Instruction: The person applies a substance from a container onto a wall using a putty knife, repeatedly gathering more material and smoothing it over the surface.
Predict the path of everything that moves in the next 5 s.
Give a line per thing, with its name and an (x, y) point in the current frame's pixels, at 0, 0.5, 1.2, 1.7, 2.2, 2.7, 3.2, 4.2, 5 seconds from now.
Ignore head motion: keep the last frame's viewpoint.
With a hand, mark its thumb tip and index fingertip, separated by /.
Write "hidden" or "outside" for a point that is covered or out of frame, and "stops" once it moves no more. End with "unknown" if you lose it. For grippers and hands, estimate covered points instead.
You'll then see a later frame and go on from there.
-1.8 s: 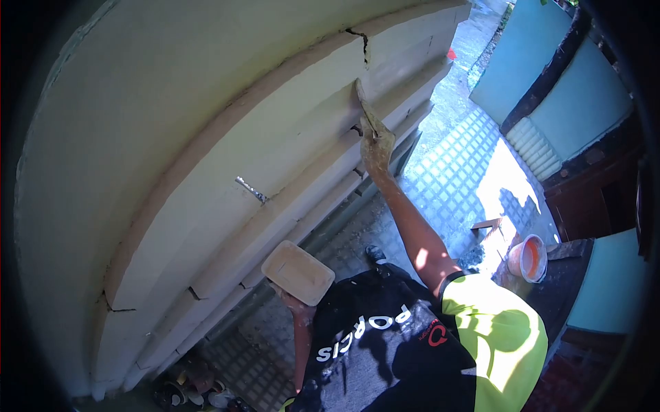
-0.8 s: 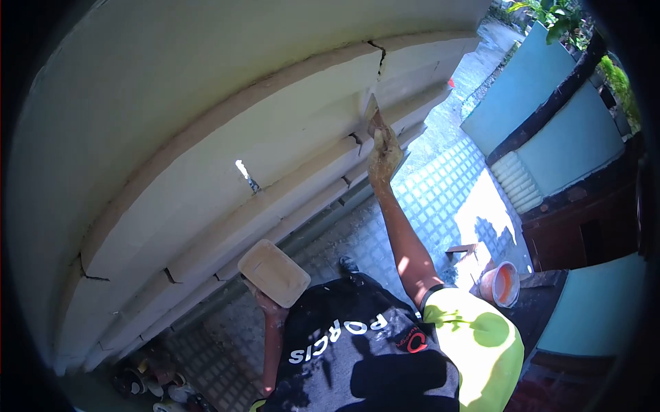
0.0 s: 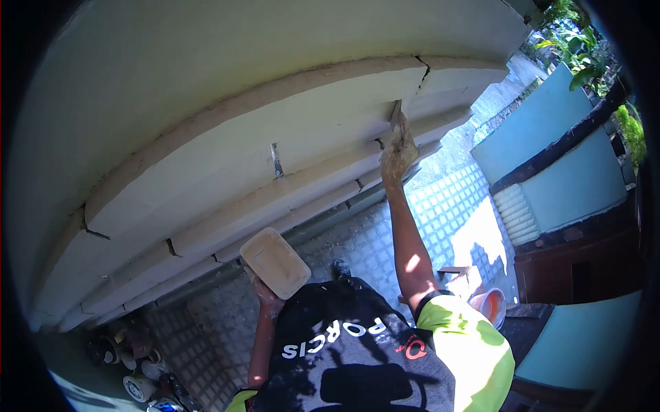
rectangular plastic putty container: (275, 264) (269, 264) (272, 261) (275, 260) (273, 261) (272, 261) (273, 261) (274, 263) (269, 249)
wide red putty knife: (398, 122) (383, 130) (384, 129) (384, 137) (415, 121) (428, 121) (420, 120) (385, 128) (316, 208)
left hand: (245, 268)/(265, 249) (243, 271)/(258, 251) (242, 262)/(262, 244) (246, 260)/(267, 243) (244, 264)/(265, 249) (243, 262)/(263, 245) (245, 262)/(263, 245) (245, 263)/(264, 247) (239, 257)/(260, 235)
right hand: (395, 131)/(399, 120) (384, 135)/(387, 122) (384, 142)/(388, 136) (393, 145)/(395, 136) (415, 132)/(417, 125) (423, 130)/(425, 123) (420, 130)/(423, 124) (380, 139)/(387, 128) (328, 207)/(330, 198)

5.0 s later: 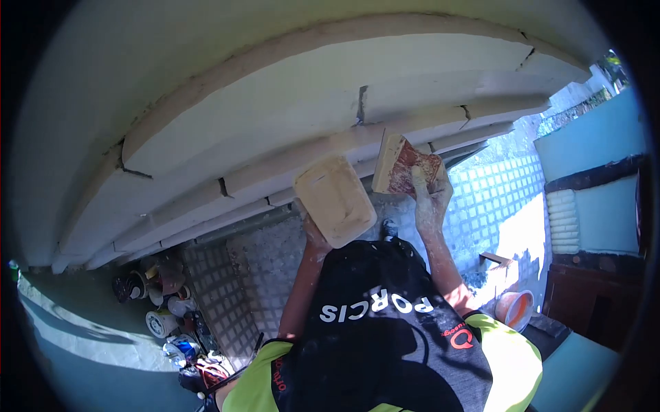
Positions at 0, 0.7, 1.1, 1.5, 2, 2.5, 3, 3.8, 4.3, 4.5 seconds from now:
rectangular plastic putty container: (335, 201) hidden hidden hidden hidden (320, 226) (328, 223) stops
wide red putty knife: (401, 166) (463, 104) (457, 106) (448, 95) (474, 115) (466, 111) (489, 109) (471, 101) (486, 102) (483, 99)
right hand: (415, 168)/(416, 158) (456, 114)/(466, 98) (449, 121)/(458, 106) (438, 117)/(447, 98) (475, 128)/(484, 122) (461, 127)/(469, 114) (479, 127)/(488, 111) (468, 118)/(473, 105) (489, 119)/(492, 110) (479, 114)/(482, 105)

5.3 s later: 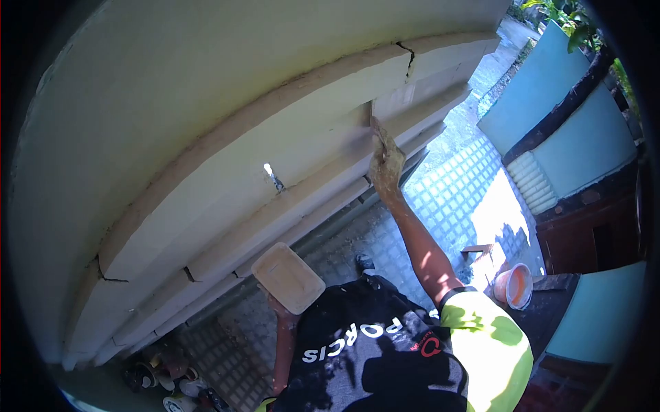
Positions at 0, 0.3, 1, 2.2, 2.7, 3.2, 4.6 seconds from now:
rectangular plastic putty container: (288, 278) (287, 279) (283, 280) (314, 259) (333, 235) (335, 231) (335, 253)
wide red putty knife: (374, 124) (395, 110) (410, 109) (418, 106) (358, 219) (350, 235) (399, 126)
left hand: (258, 287)/(277, 265) (259, 287)/(279, 265) (257, 290)/(274, 270) (285, 261)/(309, 242) (302, 241)/(327, 221) (311, 248)/(332, 221) (304, 267)/(322, 241)
right hand: (384, 135)/(386, 123) (398, 122)/(402, 111) (406, 126)/(410, 114) (417, 120)/(421, 105) (363, 214)/(358, 199) (353, 234)/(344, 220) (405, 118)/(408, 111)

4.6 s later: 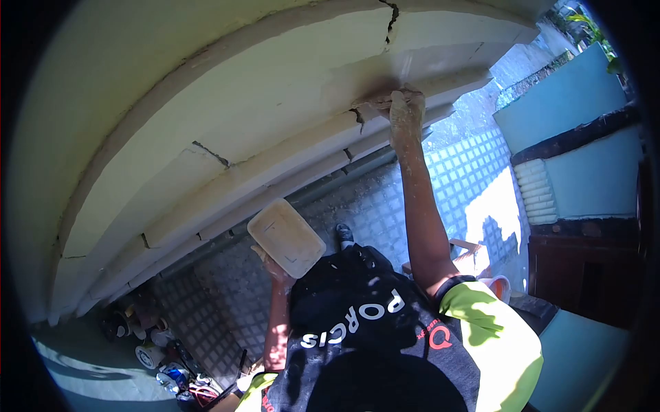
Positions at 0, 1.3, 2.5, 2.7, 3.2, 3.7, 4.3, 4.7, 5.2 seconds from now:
rectangular plastic putty container: (287, 238) (263, 241) (258, 241) (257, 241) (255, 242) (253, 242) (249, 243) (255, 247) (264, 248)
wide red putty knife: (387, 103) (397, 101) (374, 100) (386, 98) (355, 108) (346, 103) (412, 97) (340, 112) (333, 116)
left hand: (251, 248)/(275, 222) (232, 249)/(256, 229) unknown
right hand: (394, 95)/(402, 87) (413, 95)/(419, 89) (392, 99)/(406, 94) (403, 104)/(419, 101) (353, 135)/(378, 119) (358, 122)/(362, 103) (404, 110)/(413, 97) (355, 131)/(356, 117) (347, 136)/(349, 113)

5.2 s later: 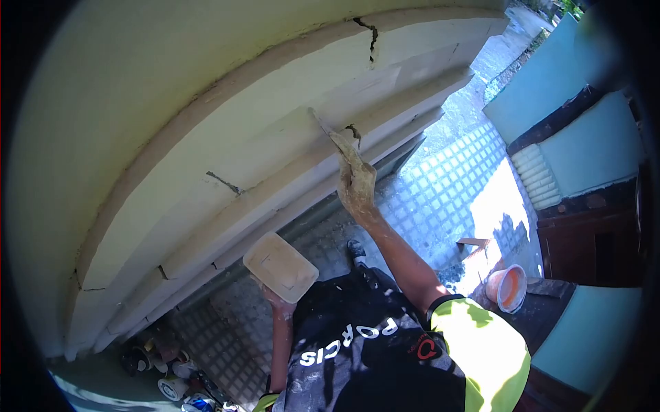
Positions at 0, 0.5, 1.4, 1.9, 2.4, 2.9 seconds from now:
rectangular plastic putty container: (280, 268) (286, 265) (307, 241) (300, 241) (287, 263) (260, 283)
wide red putty knife: (332, 135) (344, 128) (343, 161) (302, 243) (287, 245) (349, 122)
left hand: (257, 278)/(273, 254) (259, 275)/(282, 250) (273, 256)/(296, 227) (272, 264)/(295, 234) (255, 276)/(279, 249) (236, 295)/(255, 269)
right hand: (347, 151)/(346, 130) (361, 137)/(355, 122) (362, 161)/(359, 147) (303, 241)/(296, 229) (291, 231)/(283, 217) (354, 137)/(362, 120)

